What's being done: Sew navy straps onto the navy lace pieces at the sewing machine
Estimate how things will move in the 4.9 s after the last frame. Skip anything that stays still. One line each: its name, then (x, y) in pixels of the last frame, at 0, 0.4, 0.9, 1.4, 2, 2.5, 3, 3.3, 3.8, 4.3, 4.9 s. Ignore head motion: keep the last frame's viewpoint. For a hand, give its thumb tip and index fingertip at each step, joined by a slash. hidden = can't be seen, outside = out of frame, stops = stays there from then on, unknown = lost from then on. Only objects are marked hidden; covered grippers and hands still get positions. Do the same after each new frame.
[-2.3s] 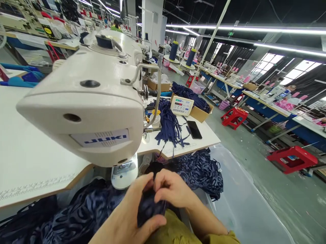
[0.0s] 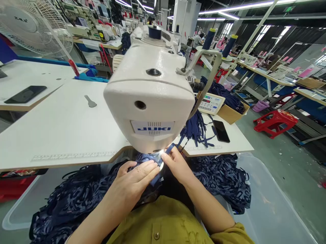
navy lace bra piece: (148, 180) (156, 182) (160, 176) (159, 175) (161, 176) (163, 174) (162, 173) (163, 187) (160, 186) (157, 216) (159, 181)
navy strap: (163, 164) (157, 168) (159, 167) (158, 167) (159, 168) (161, 166) (161, 166) (164, 167) (168, 167) (161, 186) (163, 157)
left hand: (147, 176)/(161, 171) (156, 169)/(162, 162) (158, 168)/(162, 162) (159, 169)/(159, 162) (159, 171)/(160, 167) (160, 169)/(161, 163) (161, 170)/(160, 165) (160, 177)/(160, 167) (158, 177)/(162, 162) (163, 193)/(163, 206) (153, 178)/(163, 166)
right hand: (162, 155)/(161, 148) (159, 144)/(156, 141) (157, 144)/(154, 139) (156, 144)/(154, 141) (156, 145)/(153, 145) (159, 143)/(155, 143) (163, 145)/(160, 145) (166, 172)/(166, 170) (164, 169)/(161, 169) (167, 186)/(159, 188) (163, 156)/(163, 158)

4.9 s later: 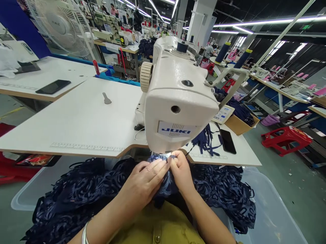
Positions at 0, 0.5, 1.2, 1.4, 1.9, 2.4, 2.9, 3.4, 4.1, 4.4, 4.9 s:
navy lace bra piece: (166, 182) (168, 177) (166, 176) (157, 180) (157, 178) (153, 193) (152, 200) (155, 183) (156, 172) stops
navy strap: (171, 159) hidden hidden hidden hidden (163, 185) (124, 186) hidden hidden hidden hidden
left hand: (160, 177)/(171, 167) (164, 171)/(169, 159) (159, 174)/(164, 163) (95, 163)/(86, 158) (38, 148)/(43, 149) (135, 189)/(139, 167) (140, 195)/(139, 201) unknown
right hand: (170, 158)/(171, 159) (172, 151)/(171, 150) (172, 151)/(170, 151) (171, 152)/(169, 156) (169, 151)/(169, 155) (163, 179)/(164, 179) (175, 188)/(176, 186) (182, 171)/(191, 180) (171, 158)/(170, 155) (172, 157)/(168, 156) (171, 154)/(168, 161)

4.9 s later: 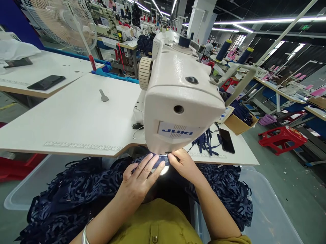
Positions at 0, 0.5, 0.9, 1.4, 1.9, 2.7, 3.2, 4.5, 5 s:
navy lace bra piece: (154, 171) (154, 170) (154, 169) (154, 167) (155, 169) (165, 227) (202, 190) (160, 197) (162, 196)
navy strap: hidden hidden hidden hidden hidden hidden (177, 175) (160, 178) (162, 179)
left hand: (153, 176)/(164, 165) (153, 176)/(164, 164) (153, 177)/(164, 165) (152, 177)/(161, 164) (152, 176)/(161, 164) (165, 216)/(155, 212) (73, 195)/(68, 202) (150, 190)/(159, 180) (151, 187)/(160, 177)
right hand: (170, 154)/(167, 161) (169, 155)/(169, 162) (169, 155)/(168, 162) (169, 154)/(166, 161) (172, 155)/(169, 154) (183, 233)/(178, 234) (242, 158)/(244, 159) (164, 185)/(159, 180) (166, 182)/(161, 179)

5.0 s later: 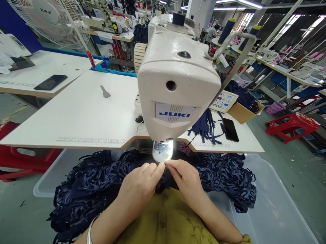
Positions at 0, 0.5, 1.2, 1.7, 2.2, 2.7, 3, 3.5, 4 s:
navy strap: (166, 165) (167, 168) (168, 170) (167, 169) (168, 169) (176, 165) (174, 165) (186, 175) (186, 174)
left hand: (155, 172)/(164, 164) (162, 176)/(165, 170) (165, 172)/(167, 172) (160, 168)/(161, 162) (166, 175)/(167, 176) (166, 176)/(169, 176) (166, 177)/(167, 178) (167, 179)/(170, 173) (166, 177)/(168, 177)
right hand: (169, 168)/(164, 165) (173, 172)/(166, 167) (172, 174)/(168, 170) (171, 171)/(169, 174) (169, 171)/(166, 172) (171, 171)/(169, 171) (168, 177)/(168, 172) (175, 176)/(172, 181) (174, 175)/(172, 182)

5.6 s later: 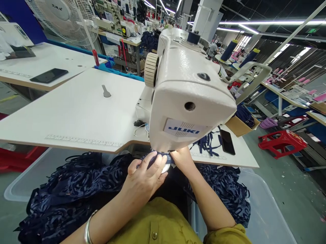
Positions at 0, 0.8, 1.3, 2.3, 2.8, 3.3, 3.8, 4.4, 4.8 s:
navy lace bra piece: (155, 163) (155, 162) (155, 161) (150, 195) (193, 182) hidden hidden hidden hidden
navy strap: (168, 158) (168, 158) (167, 158) (196, 224) hidden hidden hidden hidden hidden
navy lace bra piece: hidden hidden hidden hidden hidden (177, 192) (157, 190) (159, 190) (162, 179)
left hand: (165, 170)/(169, 159) (165, 169)/(168, 158) (164, 170)/(166, 158) (133, 170)/(130, 163) unknown

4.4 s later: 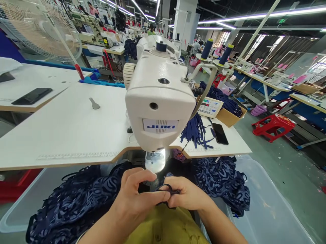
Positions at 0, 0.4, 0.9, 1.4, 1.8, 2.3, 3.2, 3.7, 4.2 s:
navy lace bra piece: (155, 188) (159, 178) (163, 171) (162, 168) (161, 167) (162, 168) (167, 168) (162, 178) (165, 183)
left hand: (153, 186)/(166, 192) (149, 168)/(146, 158) (151, 175)/(160, 165) (154, 174)/(157, 161) (154, 173)/(158, 161) (154, 173)/(157, 161) (157, 173)/(157, 159) (120, 169)/(122, 168) (151, 179)/(163, 166)
right hand: (164, 204)/(162, 199) (162, 161)/(166, 164) (168, 158)/(166, 152) (163, 152)/(162, 157) (164, 151)/(163, 158) (164, 151)/(161, 156) (172, 158)/(171, 162) (169, 162)/(169, 166) (165, 156)/(166, 158)

